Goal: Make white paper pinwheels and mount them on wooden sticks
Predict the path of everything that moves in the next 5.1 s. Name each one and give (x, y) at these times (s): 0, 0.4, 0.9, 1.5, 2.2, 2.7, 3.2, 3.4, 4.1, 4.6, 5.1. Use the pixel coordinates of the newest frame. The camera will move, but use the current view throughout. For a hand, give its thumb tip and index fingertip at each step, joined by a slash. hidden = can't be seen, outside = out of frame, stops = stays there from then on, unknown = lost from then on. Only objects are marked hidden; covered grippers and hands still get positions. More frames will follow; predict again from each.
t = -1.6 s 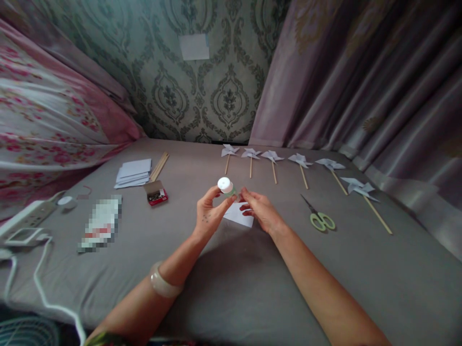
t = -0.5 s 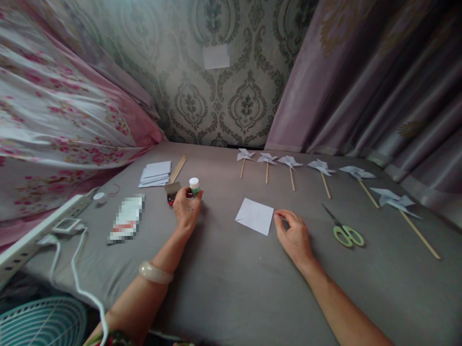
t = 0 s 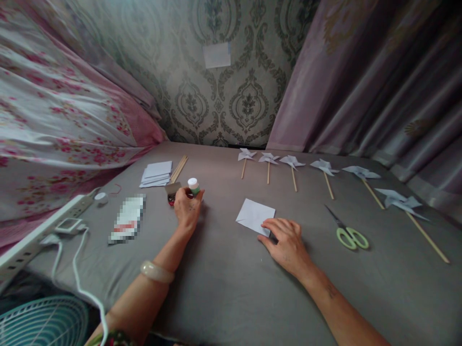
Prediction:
left hand: (201, 190)/(192, 191) (202, 193)/(193, 192) (223, 203)/(220, 208) (219, 198)/(210, 200) (201, 185)/(194, 187) (200, 187)/(193, 186) (210, 193)/(202, 190) (216, 198)/(213, 198) (253, 227)/(252, 228) stops
right hand: (261, 232)/(261, 229) (262, 232)/(262, 229) (263, 232)/(263, 233) (266, 230)/(263, 231) (266, 227)/(261, 227) (268, 226)/(263, 226) (271, 226)/(267, 228) (271, 225)/(267, 227) (273, 225)/(269, 226) (258, 227)/(257, 229) (258, 222)/(256, 225)

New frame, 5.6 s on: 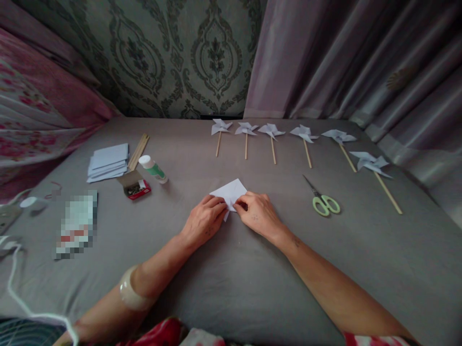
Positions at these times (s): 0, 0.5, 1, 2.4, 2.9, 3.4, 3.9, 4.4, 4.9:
left hand: (226, 210)/(230, 210) (227, 211)/(229, 211) (229, 213)/(228, 213) (227, 207)/(232, 204) (228, 206)/(231, 204) (239, 209)/(232, 206) (236, 210)/(239, 204) (230, 210)/(235, 208) (218, 206)/(224, 206)
right hand: (234, 204)/(235, 208) (235, 202)/(237, 208) (236, 200)/(237, 205) (236, 200)/(237, 205) (237, 200)/(237, 205) (251, 184)/(246, 188) (254, 183)/(250, 186) (254, 183)/(249, 186) (249, 191)/(243, 182)

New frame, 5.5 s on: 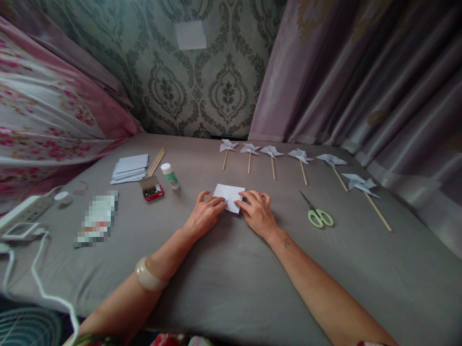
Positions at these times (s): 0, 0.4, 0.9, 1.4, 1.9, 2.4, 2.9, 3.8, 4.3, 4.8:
left hand: (218, 208)/(227, 209) (226, 209)/(230, 206) (225, 211)/(230, 211) (226, 211)/(231, 210) (226, 212)/(230, 211) stops
right hand: (241, 206)/(234, 204) (238, 210)/(233, 210) (230, 217)/(228, 218) (230, 217)/(228, 220) (230, 217)/(230, 220) (233, 213)/(233, 215) (236, 208)/(235, 212) stops

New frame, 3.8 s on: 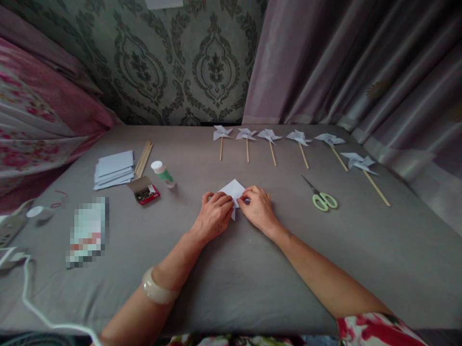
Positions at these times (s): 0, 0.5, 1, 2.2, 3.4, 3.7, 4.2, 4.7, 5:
left hand: (233, 209)/(236, 207) (231, 210)/(238, 207) (231, 210)/(238, 207) (231, 210)/(238, 207) (228, 208)/(233, 207) (220, 201)/(224, 201) (230, 206)/(224, 206) (223, 201)/(223, 200) (219, 196)/(222, 194)
right hand: (240, 199)/(240, 202) (240, 199)/(240, 202) (240, 199)/(240, 203) (240, 198)/(239, 202) (240, 203)/(233, 205) (240, 202)/(233, 206) (247, 193)/(236, 195) (261, 200)/(249, 190) (253, 203)/(241, 197)

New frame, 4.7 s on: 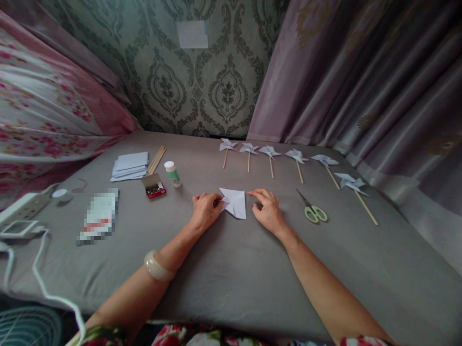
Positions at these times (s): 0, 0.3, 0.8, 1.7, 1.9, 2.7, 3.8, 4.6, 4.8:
left hand: (222, 202)/(223, 202) (219, 197)/(222, 196) (218, 197)/(222, 194) (229, 211)/(232, 214) stops
right hand: (257, 205)/(247, 195) (249, 207)/(239, 199) (238, 215)/(234, 217) (235, 217)/(234, 218) (232, 218)/(232, 219) (235, 209)/(237, 213) stops

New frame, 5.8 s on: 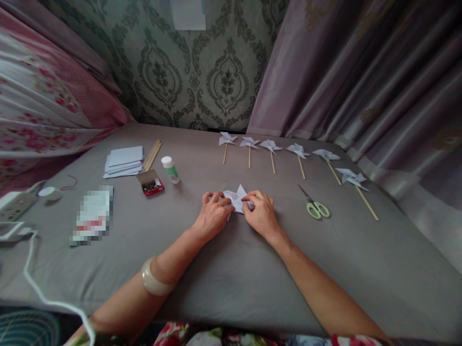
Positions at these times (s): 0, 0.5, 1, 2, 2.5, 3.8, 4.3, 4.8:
left hand: (229, 211)/(235, 213) (230, 211)/(234, 213) (227, 208)/(233, 210) (229, 208)/(223, 209) (223, 204)/(223, 205) (221, 198)/(223, 193) (226, 206)/(227, 207) (229, 208)/(229, 209)
right hand: (246, 203)/(241, 203) (242, 208)/(232, 205) (241, 206)/(232, 207) (244, 201)/(233, 206) (260, 200)/(250, 196) (244, 212)/(240, 214) (248, 217)/(241, 216) (246, 216)/(241, 216)

